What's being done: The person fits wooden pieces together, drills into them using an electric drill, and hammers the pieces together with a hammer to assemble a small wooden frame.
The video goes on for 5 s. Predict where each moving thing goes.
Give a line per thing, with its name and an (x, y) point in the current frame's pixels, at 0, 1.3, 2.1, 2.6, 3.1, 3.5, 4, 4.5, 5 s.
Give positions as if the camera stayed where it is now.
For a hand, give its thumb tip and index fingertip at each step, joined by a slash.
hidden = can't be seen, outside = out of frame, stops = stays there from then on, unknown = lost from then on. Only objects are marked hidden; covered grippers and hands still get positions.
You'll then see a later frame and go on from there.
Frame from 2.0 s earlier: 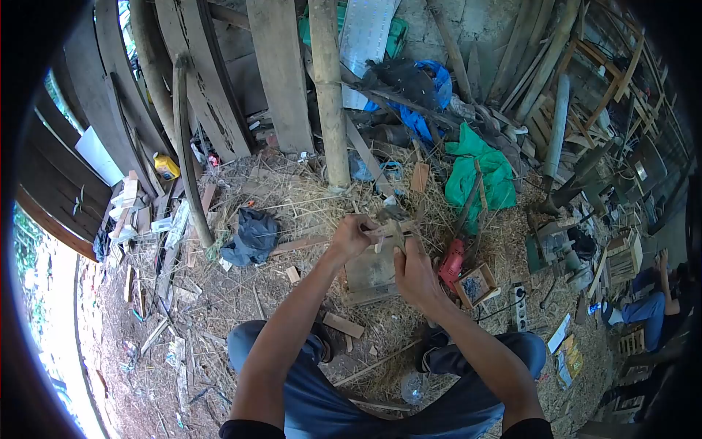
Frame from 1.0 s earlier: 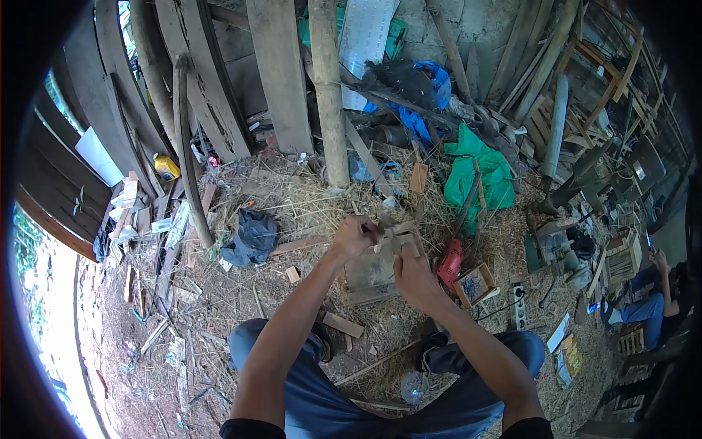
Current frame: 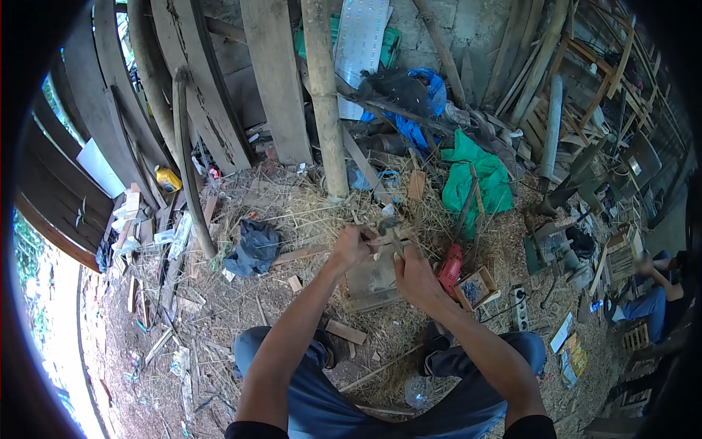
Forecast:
wooden-handled hammer: (397, 248) (452, 235) (420, 240) (429, 257) (394, 256) (393, 258) (390, 252) (390, 257) (392, 251)
T-shaped wooden assembly: (380, 247) (407, 225) (387, 227) (371, 248) stops
left hand: (371, 246)/(373, 237) (393, 221)/(394, 212) (370, 222)/(375, 218) (362, 243)/(363, 239) (362, 247)/(359, 244) (363, 244)/(363, 255) (365, 245)/(360, 257) (367, 246)/(361, 258) (369, 247)/(366, 257)
right hand: (397, 262)/(404, 257) (429, 242)/(435, 231) (402, 243)/(411, 237) (419, 251)/(425, 247) (395, 265)/(402, 257) (395, 270)/(401, 263) (391, 261)/(400, 255) (392, 267)/(399, 261) (394, 268)/(402, 265)

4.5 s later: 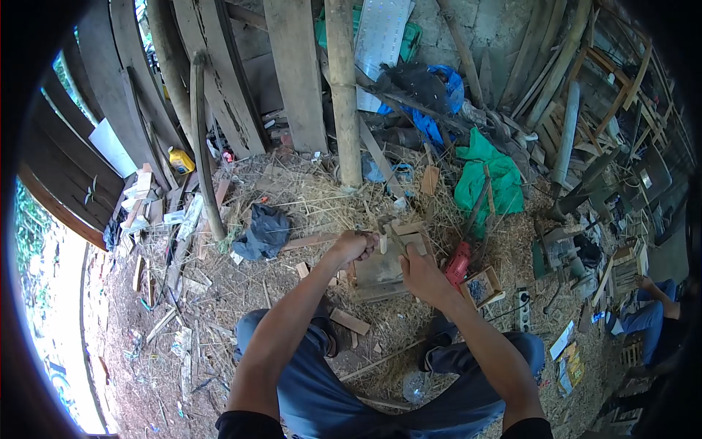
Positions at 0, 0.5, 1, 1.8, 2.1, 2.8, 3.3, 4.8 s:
wooden-handled hammer: (400, 248) (410, 243) (420, 238) (538, 239) (543, 231) (530, 242) (568, 241) (418, 261)
T-shaped wooden assembly: (383, 241) (384, 241) (384, 240) (428, 224) (429, 223) (425, 229) (426, 221) (363, 219)
left hand: (378, 236)/(372, 247) (380, 237)/(376, 247) (378, 238)/(374, 247) (400, 213)/(404, 227) (398, 214)/(404, 227) (406, 207)/(406, 210) (400, 209)/(400, 206) (359, 202)/(352, 195)
right hand: (402, 258)/(410, 253) (404, 259)/(412, 256) (407, 250)/(413, 244) (440, 242)/(454, 227) (444, 238)/(460, 225) (439, 245)/(454, 231) (458, 233)/(472, 226) (412, 269)/(416, 260)

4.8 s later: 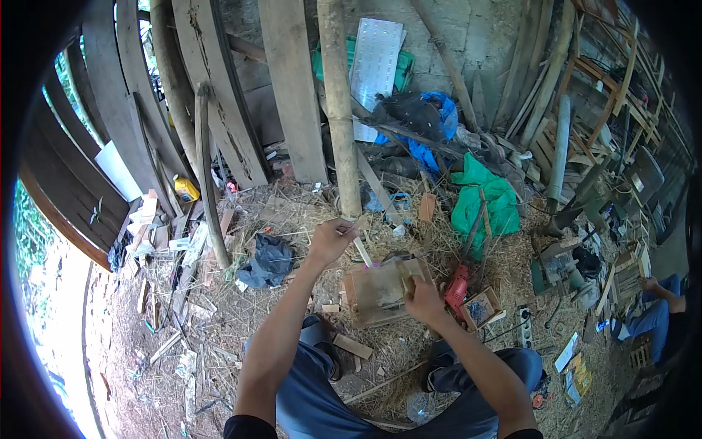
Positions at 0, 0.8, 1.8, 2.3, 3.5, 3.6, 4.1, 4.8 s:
wooden-handled hammer: (408, 285) (439, 316) stops
T-shaped wooden assembly: (361, 248) (398, 251) (394, 274) (388, 266) (417, 288) (416, 286) (407, 282) (400, 261)
small curved wooden piece: (413, 289) (413, 289) (413, 289) (411, 279) (426, 245) (426, 246) (427, 249) (427, 252)
left hand: (357, 232)/(350, 226) (377, 230)/(376, 230) (400, 274)/(401, 262) (397, 245)/(394, 243) (427, 267)/(423, 257) (425, 267)/(424, 258) (421, 263)/(423, 257) (416, 264)/(421, 251)
right hand: (409, 294)/(413, 285) (421, 274)/(418, 269) (419, 264)/(415, 269) (417, 292)/(421, 284) (444, 259)/(441, 247) (444, 260)/(441, 247) (441, 265)/(440, 248) (442, 267)/(449, 237)

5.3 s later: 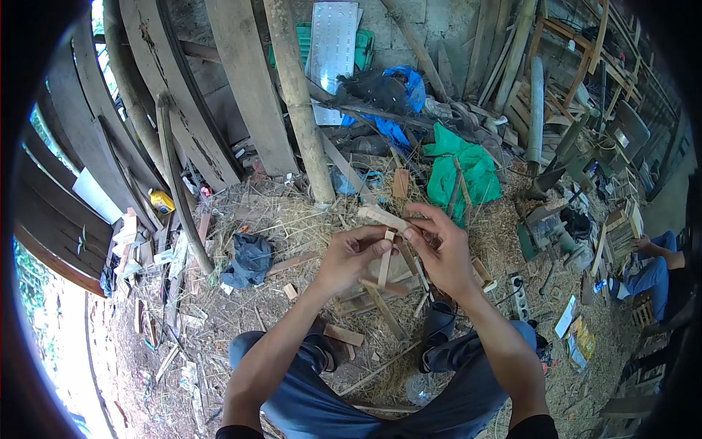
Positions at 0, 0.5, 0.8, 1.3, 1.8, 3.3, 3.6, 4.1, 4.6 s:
T-shaped wooden assembly: (385, 263) (385, 269) (385, 270) (386, 236) (384, 235) (368, 263) (373, 260) (384, 261) (376, 248)
left hand: (388, 244)/(393, 233) (389, 245)/(392, 233) (388, 244)/(390, 235) (386, 242)/(389, 235) (384, 240)/(387, 234) (380, 232)/(384, 232) (378, 234)/(385, 231) (378, 232)/(390, 230) (375, 233)/(380, 219)
right hand: (407, 236)/(412, 207) (408, 233)/(406, 216) (409, 239)/(404, 221) (407, 241)/(408, 214) (404, 241)/(407, 215) (403, 244)/(398, 225) (402, 245)/(396, 227) (404, 246)/(399, 229) (407, 238)/(416, 205)

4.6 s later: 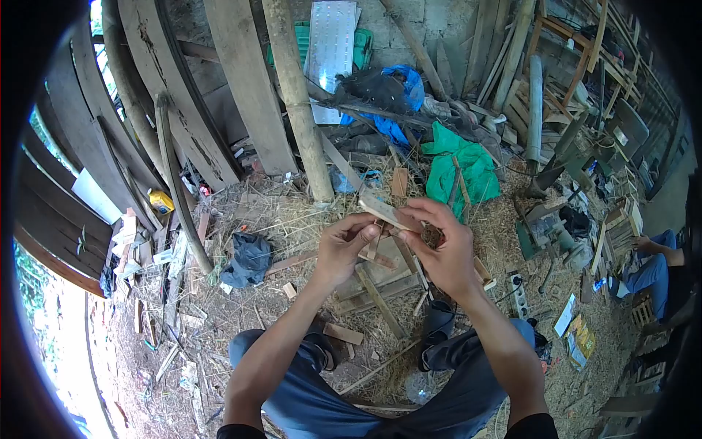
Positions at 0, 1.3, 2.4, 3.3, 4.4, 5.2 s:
T-shaped wooden assembly: (374, 246) (379, 234) hidden (375, 273) (419, 265) hidden
small curved wooden piece: (389, 214) (380, 216) (376, 217) (389, 262) stops
red electric drill: hidden hidden hidden (449, 249) (447, 255) (461, 229)
left hand: (374, 231)/(378, 217) (381, 231)/(381, 225) (379, 235)/(379, 224) (380, 244)/(379, 241) (452, 270)/(431, 260) (469, 237)/(441, 241)
right hand: (405, 236)/(414, 203) (400, 240)/(397, 219) (399, 240)/(392, 224) (405, 249)/(407, 244) (461, 287)/(463, 283) (466, 269)/(469, 241)

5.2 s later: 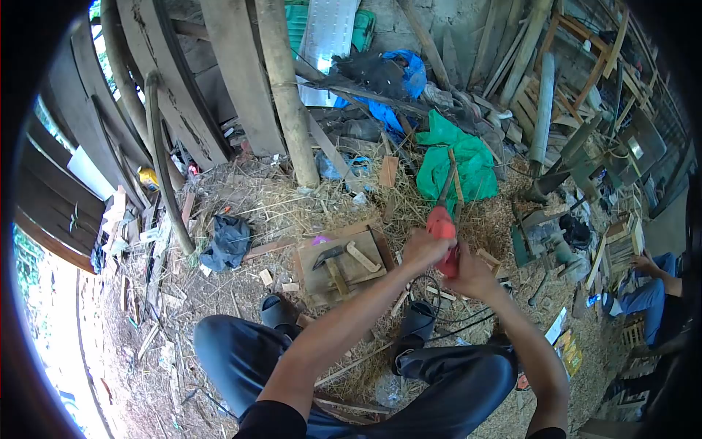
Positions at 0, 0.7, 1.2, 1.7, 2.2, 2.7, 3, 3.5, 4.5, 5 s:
small curved wooden piece: (363, 258) (362, 260) (354, 217) (362, 216) (366, 215) (365, 219) (342, 212) (376, 249) (366, 246) (367, 247)
red electric drill: (442, 233) (405, 232) (414, 196) (397, 178) (401, 179) (400, 178) (407, 188) (418, 225) (401, 242) (400, 242)
left hand: (452, 241)/(422, 242) (341, 254)/(353, 243) (332, 235)/(334, 213) (327, 230)/(338, 206) (344, 224)/(348, 206) (354, 224)/(349, 209) (332, 215)/(332, 208) (366, 250)/(368, 241) (361, 254)/(366, 242) (361, 254)/(366, 242)
right hand: (444, 279)/(451, 247) (420, 256)/(427, 227) (403, 226)/(432, 189) (394, 216)/(416, 188) (397, 217)/(419, 185) (396, 217)/(418, 184) (411, 227)/(431, 190) (427, 257)/(437, 224) (416, 270)/(424, 237) (416, 270)/(422, 236)

